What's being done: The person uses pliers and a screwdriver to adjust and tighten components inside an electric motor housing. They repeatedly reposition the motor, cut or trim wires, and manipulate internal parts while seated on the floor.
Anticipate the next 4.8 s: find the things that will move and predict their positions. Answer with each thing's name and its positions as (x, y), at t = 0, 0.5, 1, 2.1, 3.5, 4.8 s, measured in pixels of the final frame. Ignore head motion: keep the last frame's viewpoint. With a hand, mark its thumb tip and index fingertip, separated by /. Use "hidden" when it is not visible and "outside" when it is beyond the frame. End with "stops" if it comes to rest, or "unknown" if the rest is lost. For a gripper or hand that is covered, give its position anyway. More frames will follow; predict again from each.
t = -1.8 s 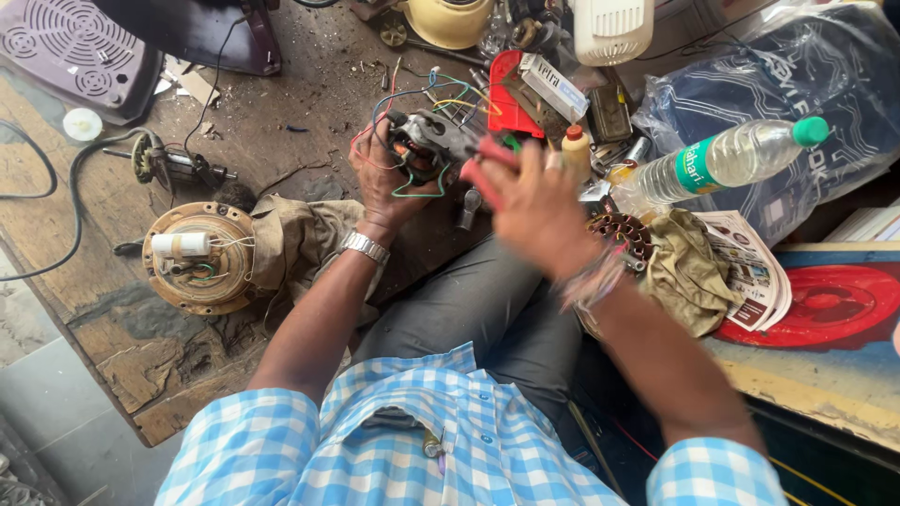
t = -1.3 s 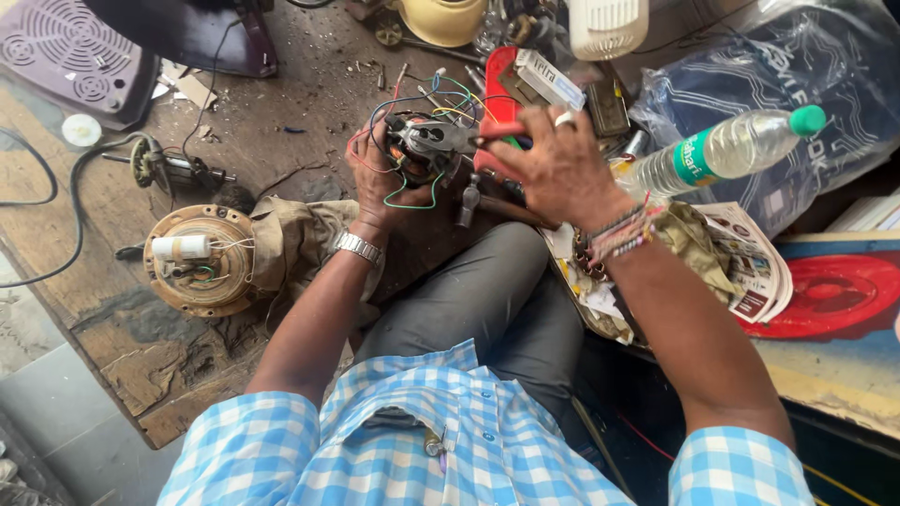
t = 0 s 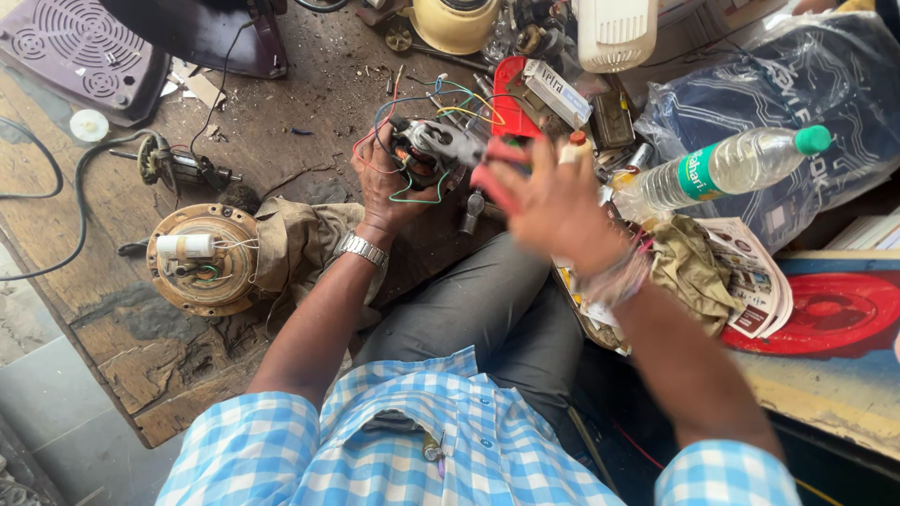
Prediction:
red-handled pliers: (481, 159) (481, 149) (480, 149) (493, 201) (537, 189) (537, 189)
left hand: (457, 178)/(396, 105) (455, 179)/(394, 103) (454, 179)/(396, 107) (462, 185)/(397, 119) (401, 141)/(411, 131) (419, 158)/(411, 136)
right hand: (488, 196)/(490, 167) (508, 177)/(491, 150) (500, 174)/(484, 147) (499, 246)/(498, 201) (428, 185)/(466, 145) (425, 200)/(459, 170)

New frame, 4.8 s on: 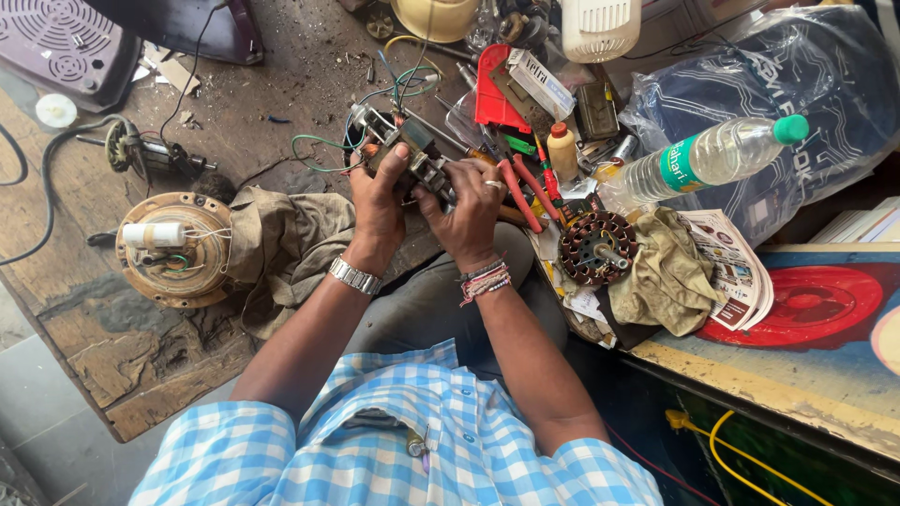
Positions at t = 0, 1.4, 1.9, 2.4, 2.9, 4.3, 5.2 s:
small electric motor with coloured wires: (406, 152) (376, 153) (369, 147) (388, 151) (392, 152) (414, 148) (415, 152)
wooden-handled hammer: (509, 215) (472, 199) (498, 158) (519, 166) (455, 184) hidden hidden
left hand: (400, 149)/(393, 126) (349, 142)/(372, 132) (338, 127)/(366, 120) (359, 129)/(382, 126) (374, 136)/(394, 129) (393, 140)/(393, 121) (400, 149)/(374, 125)
right hand: (409, 192)/(443, 161) (478, 197)/(477, 194) (490, 173)/(502, 143) (488, 205)/(503, 167) (449, 218)/(464, 171) (419, 199)/(459, 150) (415, 201)/(460, 156)

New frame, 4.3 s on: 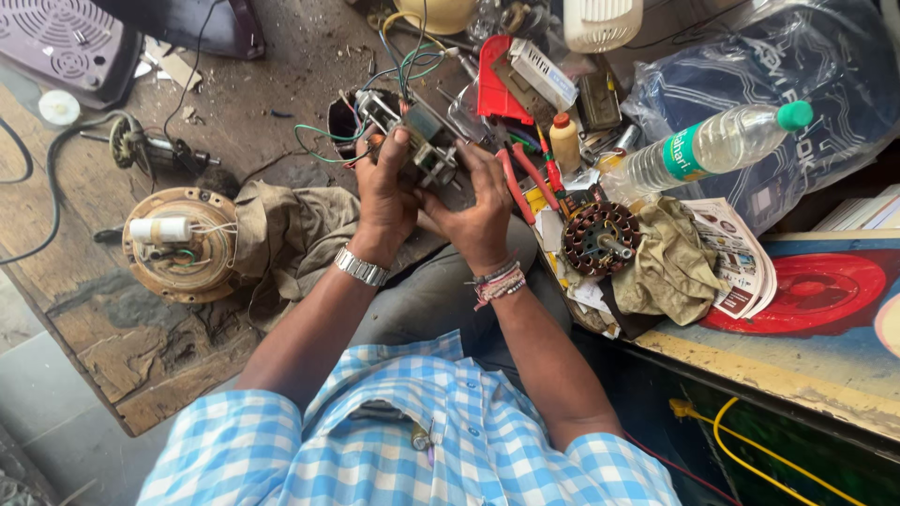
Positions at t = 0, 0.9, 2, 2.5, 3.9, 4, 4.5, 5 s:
small electric motor with coloured wires: (416, 141) (417, 145) (412, 146) (415, 147) (372, 121) (376, 124) (386, 126) (387, 128)
red-handled pliers: (517, 171) (517, 171) (517, 171) (517, 171) (506, 163) (507, 159) (533, 154) (444, 158)
left hand: (396, 133)/(394, 114) (403, 142)/(375, 118) (398, 142)/(371, 117) (422, 143)/(383, 111) (405, 156)/(358, 74) (408, 159)/(358, 76) (421, 147)/(352, 85) (420, 147)/(351, 90)
right hand: (422, 192)/(461, 143) (418, 194)/(462, 148) (412, 214)/(474, 144) (419, 213)/(477, 151) (496, 190)/(521, 164) (499, 193)/(528, 167) (517, 211)/(515, 188) (435, 215)/(456, 167)

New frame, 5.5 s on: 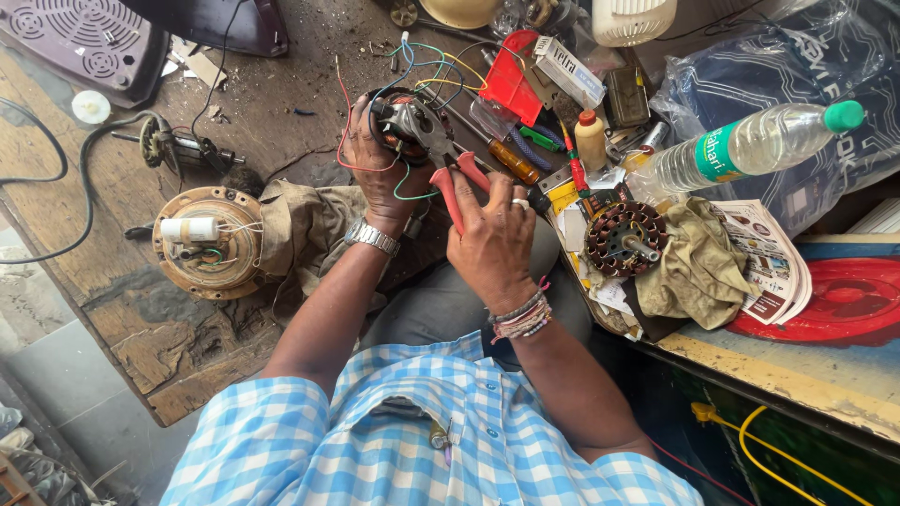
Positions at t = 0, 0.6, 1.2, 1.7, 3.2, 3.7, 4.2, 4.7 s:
red-handled pliers: (451, 169) (454, 155) (472, 140) (450, 154) (419, 163) stops
orange-handled screwdriver: (508, 157) (508, 157) (508, 157) (508, 157) (508, 157) (536, 110) (557, 100) (523, 164)
left hand: (428, 136)/(376, 92) (449, 148)/(390, 86) (426, 165)/(407, 65) (425, 200)/(425, 174) (397, 150)/(442, 158) stops
right hand: (461, 225)/(460, 172) (468, 211)/(461, 155) (478, 169)/(480, 150) (454, 215)/(463, 161) (520, 171)/(528, 151) (546, 103)/(545, 64) (540, 98)/(597, 61) (505, 201)/(518, 181)

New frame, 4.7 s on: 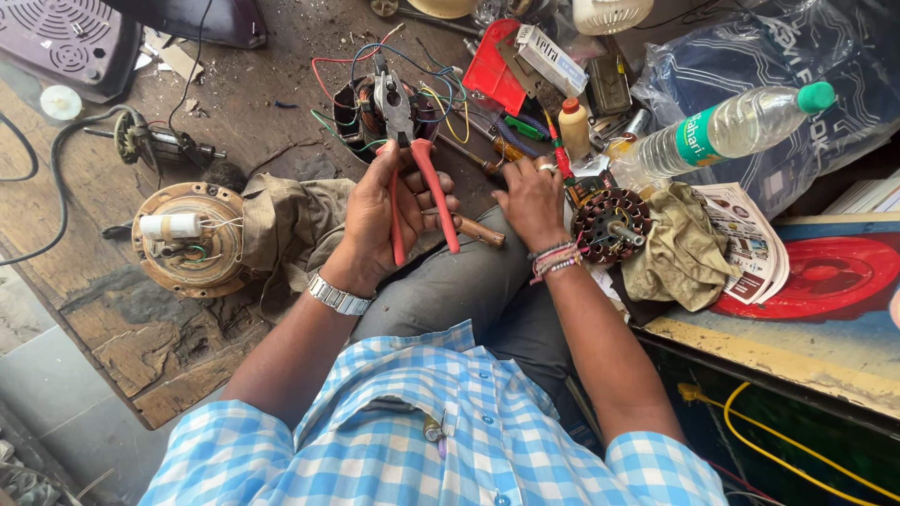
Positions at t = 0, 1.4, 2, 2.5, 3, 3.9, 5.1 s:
black-handled screwdriver: (491, 169) (433, 23) (421, 20) (404, 18) (409, 15) (402, 28) (439, 15)
right hand: (492, 193)/(504, 172) (440, 6)/outside (429, 6)/outside (416, 18)/outside (406, 13)/outside (403, 35)/outside (458, 4)/outside

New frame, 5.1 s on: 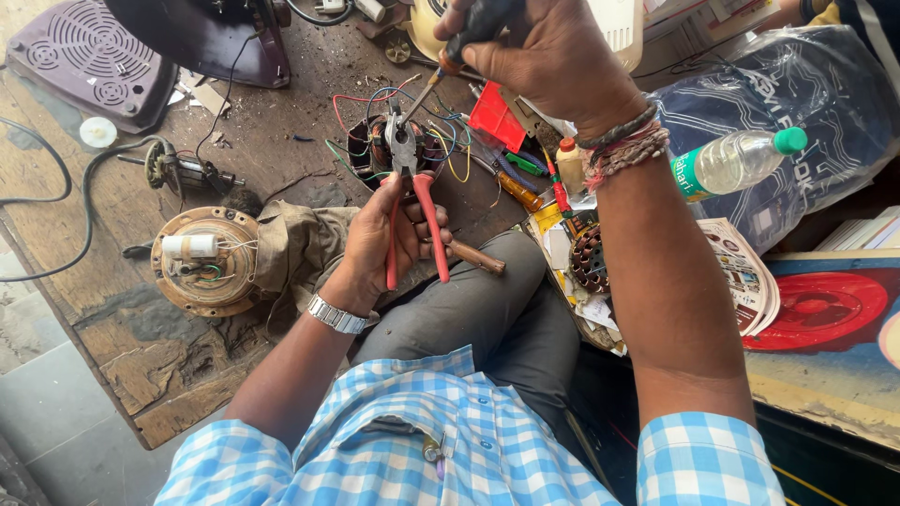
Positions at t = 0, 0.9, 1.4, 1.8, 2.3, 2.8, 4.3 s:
black-handled screwdriver: (449, 62) (409, 64) (424, 67) (418, 77) (424, 74) (408, 100) (408, 90)
left hand: (388, 173)/(431, 179) (389, 173)/(427, 180) (385, 182)/(428, 189) (389, 180)/(428, 187) (391, 178)/(432, 187) (397, 190)/(435, 199) (386, 191)/(430, 200)
right hand: (465, 53)/(463, 37) (391, 59)/outside (446, 53)/(404, 9) (418, 81)/(399, 41) outside/(407, 30) (391, 10)/(360, 37) outside/(406, 18)

